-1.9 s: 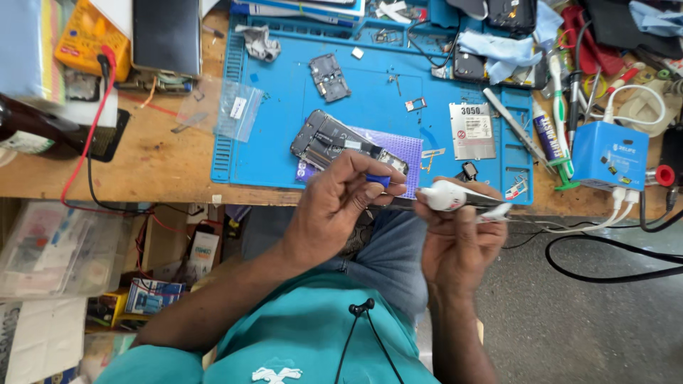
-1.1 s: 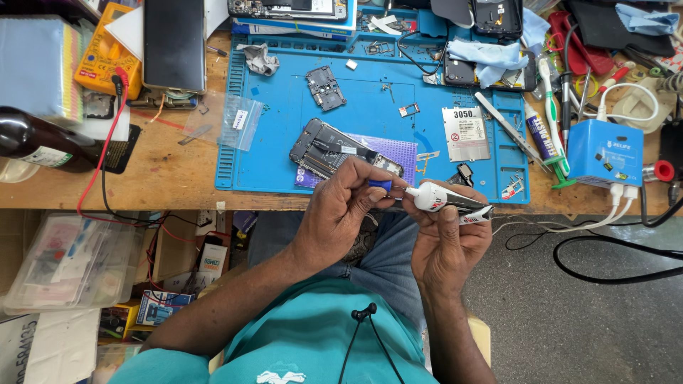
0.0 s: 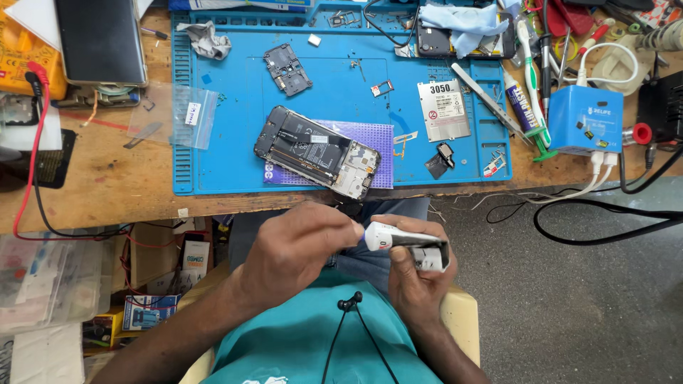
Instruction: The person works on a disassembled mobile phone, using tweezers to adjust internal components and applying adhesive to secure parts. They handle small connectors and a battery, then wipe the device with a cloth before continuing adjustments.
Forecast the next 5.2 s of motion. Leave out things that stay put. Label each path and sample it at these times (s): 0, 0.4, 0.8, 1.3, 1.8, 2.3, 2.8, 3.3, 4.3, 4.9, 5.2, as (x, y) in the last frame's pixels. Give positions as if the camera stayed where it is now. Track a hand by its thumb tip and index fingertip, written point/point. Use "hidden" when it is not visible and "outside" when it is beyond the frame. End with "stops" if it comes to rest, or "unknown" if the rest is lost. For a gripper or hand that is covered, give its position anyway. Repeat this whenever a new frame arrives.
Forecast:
black and white glue tube: (403, 240) (402, 230) (406, 228) (488, 96) stops
blue glue cap: (361, 234) (363, 231) (366, 230) (455, 79) (457, 73) stops
disassembled phone with battery: (317, 153) (317, 153) (317, 153) (320, 161) (316, 158) (319, 155) (319, 156) (324, 169) (317, 164) (318, 160) (318, 158)
small scalpel blade: (404, 138) (404, 138) (404, 138) (404, 138) (404, 138) (405, 146) (416, 149) (388, 153) (413, 150) stops
thin orange flex cable: (402, 149) (402, 149) (402, 149) (402, 149) (402, 149) (402, 149) (393, 150) (380, 151) (378, 137) (350, 137) (350, 137)
left hand: (350, 246)/(359, 230) (344, 243)/(359, 224) (348, 236)/(359, 220) (335, 175)/(347, 150) (312, 166)/(309, 130) (313, 167)/(312, 129) (312, 166)/(312, 127) (370, 155)/(355, 140) (345, 168)/(355, 138) (329, 169)/(323, 142) (327, 167)/(323, 140)
right hand: (398, 250)/(403, 225) (401, 238)/(401, 215) (403, 238)/(411, 214) (480, 109)/(525, 66) (402, 145)/(399, 128) (406, 148)/(410, 138) (430, 135)/(431, 129) (393, 152)/(392, 134) (389, 134)/(392, 133) (359, 142)/(367, 141) (358, 139)/(366, 138)

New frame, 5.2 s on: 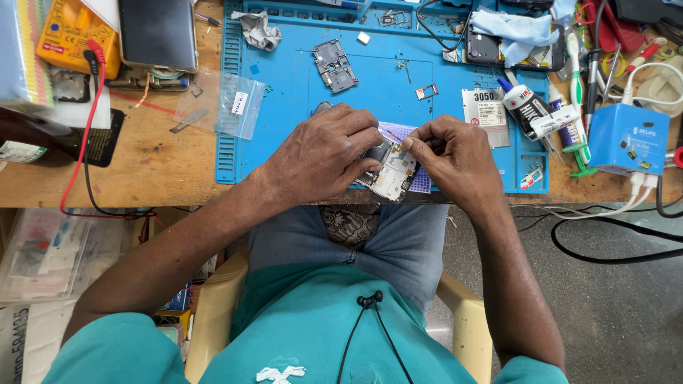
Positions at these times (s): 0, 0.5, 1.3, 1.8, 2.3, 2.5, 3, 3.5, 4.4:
disassembled phone with battery: (371, 159) (371, 158) (378, 157) (384, 151) (390, 152) (377, 152) (373, 145) (368, 143) (366, 143)
long metal tweezers: (549, 141) (549, 141) (558, 136) (564, 134) (563, 133) (563, 132) (595, 195) (471, 174) (462, 170)
left hand: (378, 169)/(377, 141) (377, 171)/(380, 140) (374, 174)/(377, 145) (379, 186)/(389, 133) (387, 182)/(391, 129) (373, 184)/(379, 130) (372, 185)/(376, 129) (367, 182)/(372, 125) (367, 182)/(372, 125)
right hand: (407, 142)/(414, 142) (404, 143)/(412, 144) (444, 134)/(444, 122) (594, 143)/(600, 129) (564, 144)/(583, 125) (566, 159)/(584, 141) (513, 193)/(539, 182) (413, 151)/(419, 140) (407, 148)/(412, 139)

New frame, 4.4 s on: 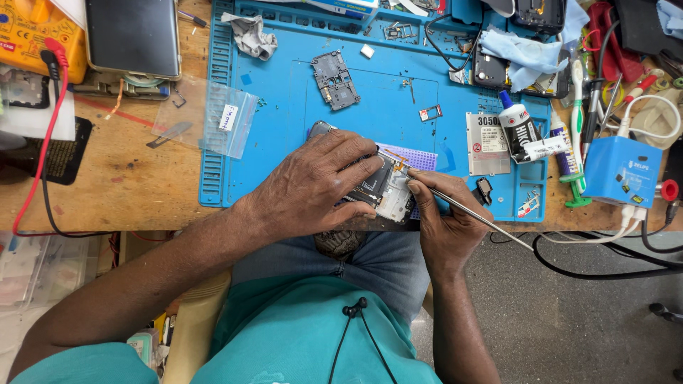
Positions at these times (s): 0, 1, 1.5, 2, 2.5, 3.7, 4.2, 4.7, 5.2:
left hand: (369, 218)/(378, 160) (370, 219)/(379, 161) (370, 219)/(379, 162) (378, 231)/(392, 173) (402, 233)/(402, 175) (391, 222)/(403, 172) (397, 223)/(402, 173) (395, 222)/(403, 173) (400, 158)/(405, 150)

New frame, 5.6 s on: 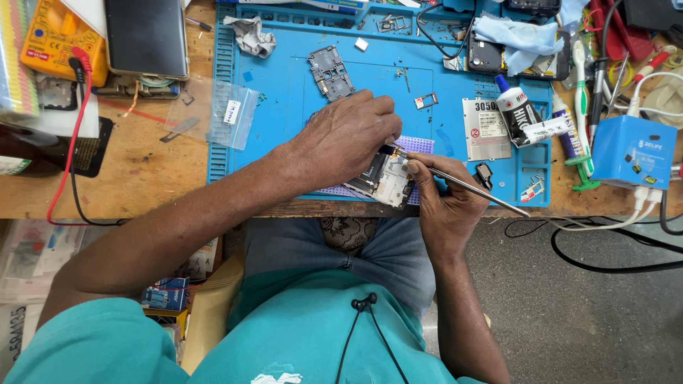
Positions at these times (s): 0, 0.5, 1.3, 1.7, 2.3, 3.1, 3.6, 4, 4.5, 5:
long metal tweezers: (464, 185) (459, 189) (450, 197) (472, 197) (477, 185) (480, 182) (475, 188) stops
left hand: (382, 138)/(388, 137) (380, 138)/(380, 140) (384, 137)/(385, 142) (389, 139)/(387, 145) (380, 148)/(388, 147) (395, 144)/(393, 145) (373, 158)/(393, 152) (380, 173)/(393, 151) (381, 176)/(401, 142) (383, 177)/(396, 148)
right hand: (412, 165)/(418, 156) (411, 167)/(417, 157) (405, 173)/(413, 161) (424, 171)/(432, 164) (422, 165)/(428, 156) (425, 165)/(430, 157) (421, 169)/(428, 160) stops

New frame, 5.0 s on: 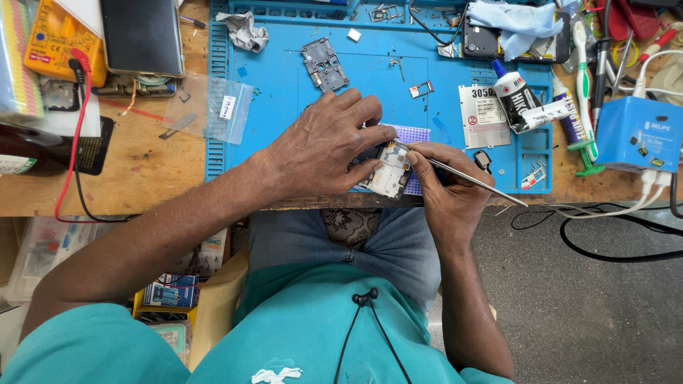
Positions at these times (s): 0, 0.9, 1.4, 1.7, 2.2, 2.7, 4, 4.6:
disassembled phone with battery: (365, 160) (359, 161) (362, 158) (374, 148) (370, 148) (353, 146) (349, 148) (346, 146)
long metal tweezers: (462, 174) (524, 122) (531, 139) (560, 94) (556, 85) (552, 74) stops
light blue cloth: (513, 21) (513, 21) (513, 21) (513, 21) (514, 20) (439, 145) (457, 131) (410, 124)
left hand: (376, 166)/(389, 136) (360, 198)/(381, 135) (359, 189)/(375, 125) (381, 184)/(405, 116) (377, 186)/(388, 122) (360, 185)/(361, 123) (357, 185)/(357, 123) (356, 184)/(357, 119)
right hand: (412, 157)/(418, 146) (500, 164)/(511, 144) (489, 147)/(502, 127) (549, 141)/(560, 132) (559, 49)/(573, 27) (472, 141)/(454, 124) (466, 132)/(454, 117) (404, 153)/(384, 128)

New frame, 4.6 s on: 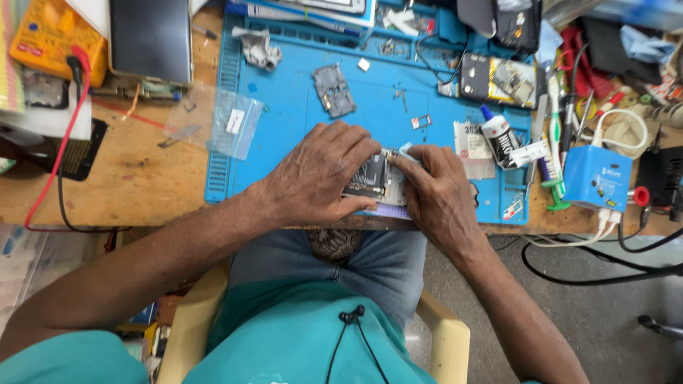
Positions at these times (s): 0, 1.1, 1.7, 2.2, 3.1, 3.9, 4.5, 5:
disassembled phone with battery: (363, 174) (362, 178) (366, 183) (367, 179) (372, 180) (387, 179) (371, 173) (386, 181)
long metal tweezers: (539, 123) (539, 123) (539, 123) (539, 123) (539, 123) (548, 129) (542, 118) (625, 180)
light blue cloth: (409, 153) (405, 149) (444, 138) (450, 136) (450, 136) (450, 136) (450, 136) (465, 145)
left hand: (369, 210)/(376, 150) (372, 211)/(387, 161) (370, 212)/(391, 169) (372, 209)/(390, 165) (375, 208)/(395, 156) (407, 156)/(404, 141) (384, 143)/(392, 139) (449, 147)/(465, 134)
right hand: (411, 183)/(395, 159) (401, 176)/(395, 160) (470, 171)/(462, 151) (404, 159)/(404, 151) (446, 163)/(446, 141) (543, 178)/(554, 167) (542, 167)/(551, 145) (590, 170)/(607, 159)

